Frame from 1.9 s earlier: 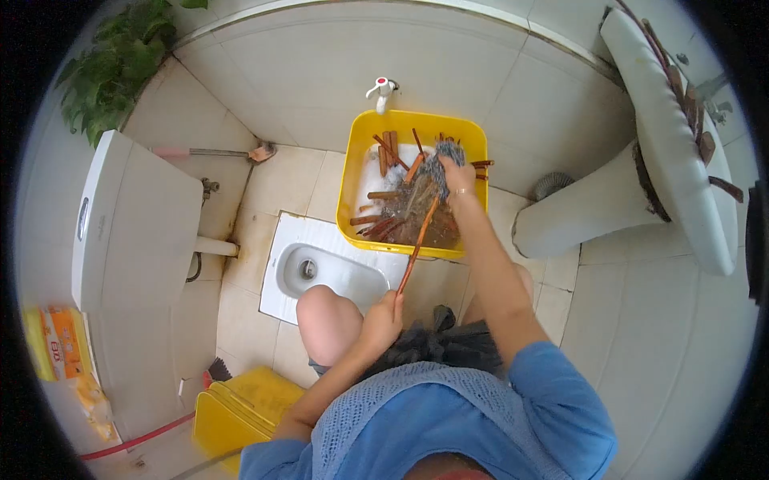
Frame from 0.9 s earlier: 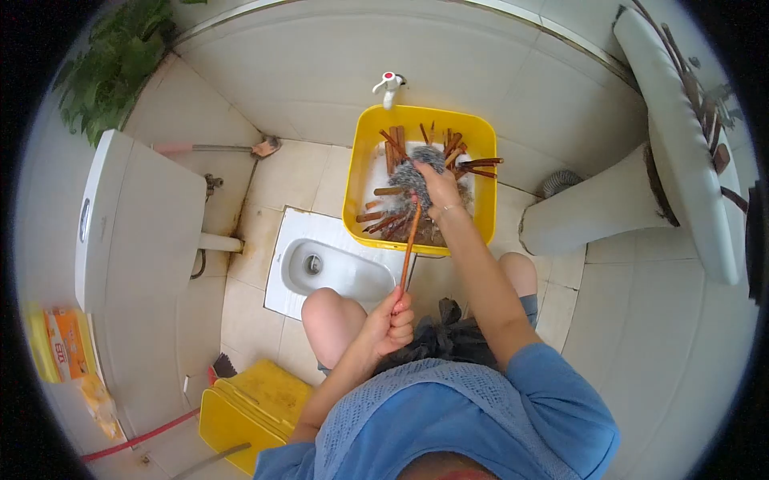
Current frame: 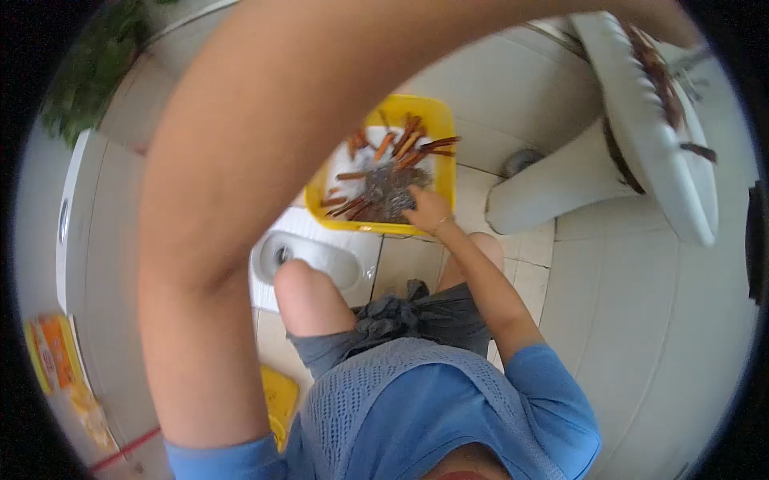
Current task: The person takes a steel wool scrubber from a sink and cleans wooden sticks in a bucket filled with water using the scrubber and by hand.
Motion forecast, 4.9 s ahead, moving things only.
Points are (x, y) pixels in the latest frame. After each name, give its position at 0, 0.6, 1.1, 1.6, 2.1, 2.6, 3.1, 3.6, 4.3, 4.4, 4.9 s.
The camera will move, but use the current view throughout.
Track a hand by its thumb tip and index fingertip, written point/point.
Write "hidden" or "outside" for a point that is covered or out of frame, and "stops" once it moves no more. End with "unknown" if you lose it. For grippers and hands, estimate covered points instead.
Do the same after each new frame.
steel wool scrubber: (402, 199) (402, 196) (366, 197) (393, 167) (390, 173) (388, 178) (399, 142) (387, 208) (387, 187) (377, 178) (384, 140)
thin brown wooden stick: hidden hidden (341, 165) (394, 144) (332, 150) (397, 149) (384, 198) (346, 206) (383, 138) (394, 144) (367, 199)
left hand: (684, 36)/outside (349, 208)/(346, 205) (331, 164)/(324, 160) (352, 197)/(347, 202) (327, 218)/(337, 227) (379, 205)/(373, 209) (369, 246)/(365, 252) (331, 281)/(338, 284) (369, 199)/(369, 207) (375, 210)/(373, 221) (351, 246)/(349, 258)
right hand: (405, 214)/(409, 193) (403, 208)/(409, 185) (371, 202)/(367, 167) (389, 154)/(383, 146) (384, 212)/(379, 195) (377, 183)/(381, 174) (397, 139)/(394, 139) (393, 218)/(391, 202) (378, 191)/(382, 179) (373, 182)/(383, 169) (386, 137)/(396, 136)

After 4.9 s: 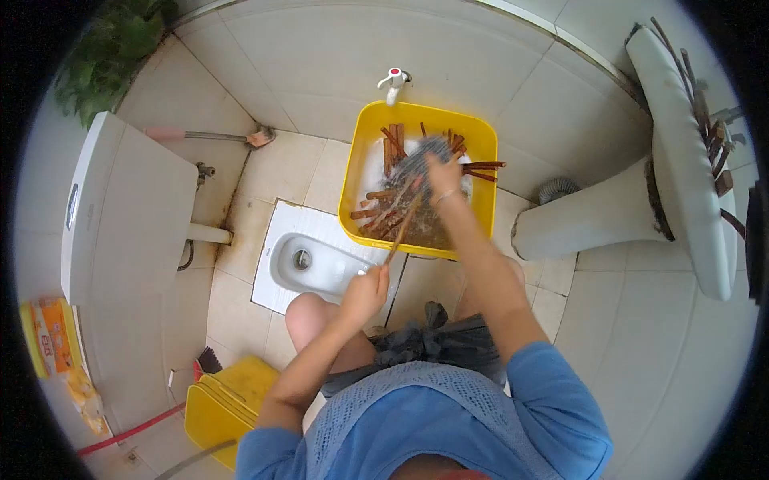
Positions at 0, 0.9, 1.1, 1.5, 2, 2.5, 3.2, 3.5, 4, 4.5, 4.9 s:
steel wool scrubber: (427, 157) (445, 217) (441, 220) (439, 224) (413, 226) (433, 218) (441, 157) (424, 221) (426, 223) (430, 169) (429, 146)
pair of thin reddish sticks: hidden hidden hidden (401, 211) (370, 199) (419, 161) (414, 246) (374, 230) (390, 184) (416, 226) (396, 244)
left hand: (386, 269)/(380, 279) (645, 138)/(626, 115) (390, 218)/(376, 214) (385, 224)/(383, 223) (332, 277)/(338, 276) (415, 242)/(412, 246) (388, 321)/(386, 322) (365, 321)/(367, 326) (384, 268)/(389, 275) (406, 296)/(401, 298) (370, 318)/(366, 319)
right hand: (429, 154)/(439, 154) (446, 236)/(452, 216) (446, 232)/(453, 211) (444, 233)/(450, 211) (424, 236)/(423, 221) (423, 222)/(426, 209) (444, 149)/(450, 153) (434, 227)/(433, 213) (411, 226)/(421, 214) (423, 160)/(452, 159) (428, 138)/(439, 142)

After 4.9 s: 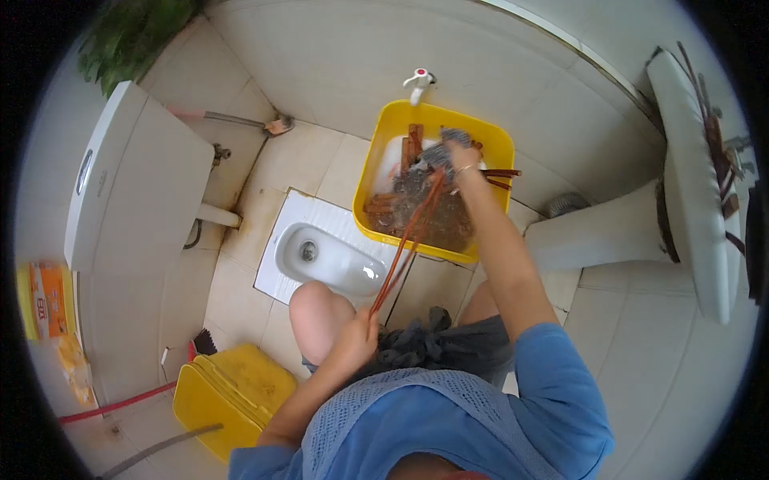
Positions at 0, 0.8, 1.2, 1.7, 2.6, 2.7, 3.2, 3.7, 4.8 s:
steel wool scrubber: (447, 149) (443, 214) (445, 150) (444, 230) (461, 233) (457, 235) (433, 226) (438, 218) (434, 166)
pair of thin reddish sticks: (408, 240) (419, 186) (419, 228) (692, 59) hidden hidden hidden hidden hidden
bunch of dark reddish-brown sticks: (499, 176) (499, 176) (499, 176) (499, 176) (501, 172) (494, 175) (404, 221) (407, 176) (390, 215)
left hand: (376, 311)/(372, 312) (403, 260)/(398, 265) (391, 298)/(385, 299) (629, 94)/(612, 62) (500, 164)/(503, 176) (493, 167)/(496, 172) (397, 273)/(403, 262) (411, 234)/(419, 234) (374, 302)/(376, 316)
right hand: (447, 141)/(457, 146) (433, 216)/(430, 209) (443, 141)/(443, 139) (447, 250)/(452, 232) (461, 249)/(467, 224) (460, 251)/(467, 225) (439, 233)/(437, 213) (435, 212)/(439, 211) (434, 163)/(442, 156)

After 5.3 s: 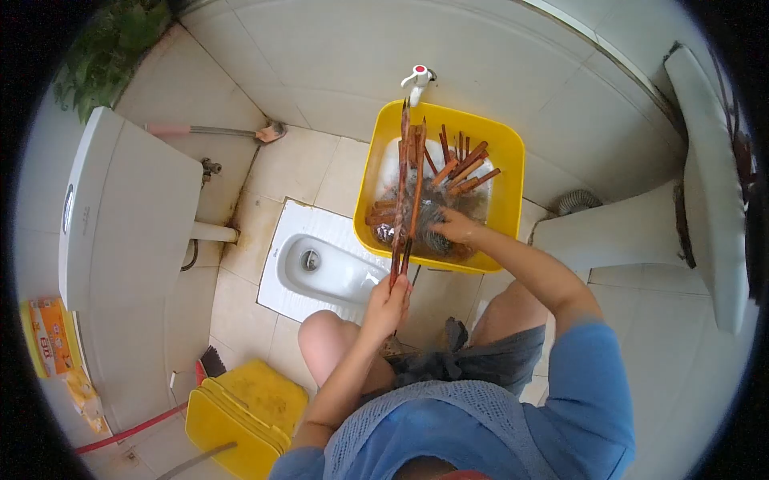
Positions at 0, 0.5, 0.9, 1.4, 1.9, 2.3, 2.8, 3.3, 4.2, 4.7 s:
steel wool scrubber: (435, 232) (453, 182) (481, 142) (435, 225) (454, 193) (443, 194) (463, 159) (428, 237) (435, 189) (469, 158)
bunch of dark reddish-brown sticks: (406, 198) (438, 209) (418, 259) (412, 192) (459, 174) (450, 174) (399, 232) (387, 207) (436, 172) (425, 234)
left hand: (402, 276)/(408, 290) (433, 286)/(431, 306) (402, 349)/(413, 346) (399, 269)/(419, 278) (442, 254)/(434, 255) (431, 247)/(423, 246) (389, 315)/(392, 320) (375, 275)/(388, 266) (405, 248)/(389, 258) (401, 284)/(386, 291)
right hand: (432, 223)/(432, 214) (447, 173)/(442, 172) (477, 131)/(474, 129) (431, 226)/(436, 210) (438, 197)/(444, 190) (421, 207)/(425, 199) (446, 176)/(464, 165) (440, 251)/(433, 233) (414, 194)/(425, 182) (458, 153)/(471, 161)

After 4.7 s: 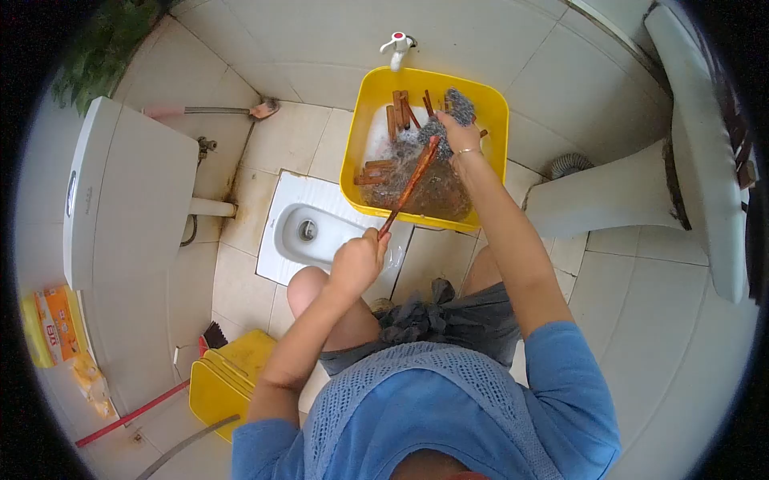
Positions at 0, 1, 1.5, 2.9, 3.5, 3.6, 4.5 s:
steel wool scrubber: (452, 118) (415, 200) (405, 157) (442, 198) (445, 195) (447, 195) hidden
bunch of dark reddish-brown sticks: (408, 190) (378, 176) (400, 132) hidden hidden hidden hidden
bunch of pointed brown sticks: hidden hidden hidden hidden (415, 105) (401, 107) (387, 156)
left hand: (385, 236)/(370, 245) (372, 237)/(384, 241) (406, 209)/(399, 209) unknown
right hand: (439, 112)/(455, 121) (427, 218)/(422, 197) (397, 168)/(418, 142) (447, 214)/(459, 194) (447, 205)/(461, 181) (446, 206)/(460, 182) (428, 209)/(427, 194)

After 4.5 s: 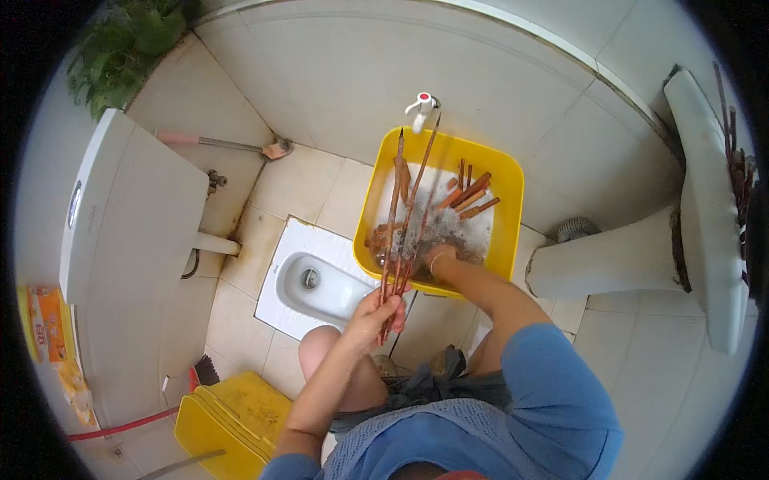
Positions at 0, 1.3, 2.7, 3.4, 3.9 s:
steel wool scrubber: hidden (474, 168) (458, 195) (430, 260) (449, 240)
bunch of pointed brown sticks: (405, 228) (415, 276) (421, 257) (406, 229) (449, 227)
left hand: (401, 293)/(410, 287) (392, 355)/(393, 374) (379, 312)/(377, 308) (385, 297)/(396, 318) (436, 294)/(429, 306)
right hand: (436, 273)/(435, 257) (465, 160)/(470, 167) (442, 192)/(466, 204) (430, 274)/(423, 253) (428, 246)/(433, 240)

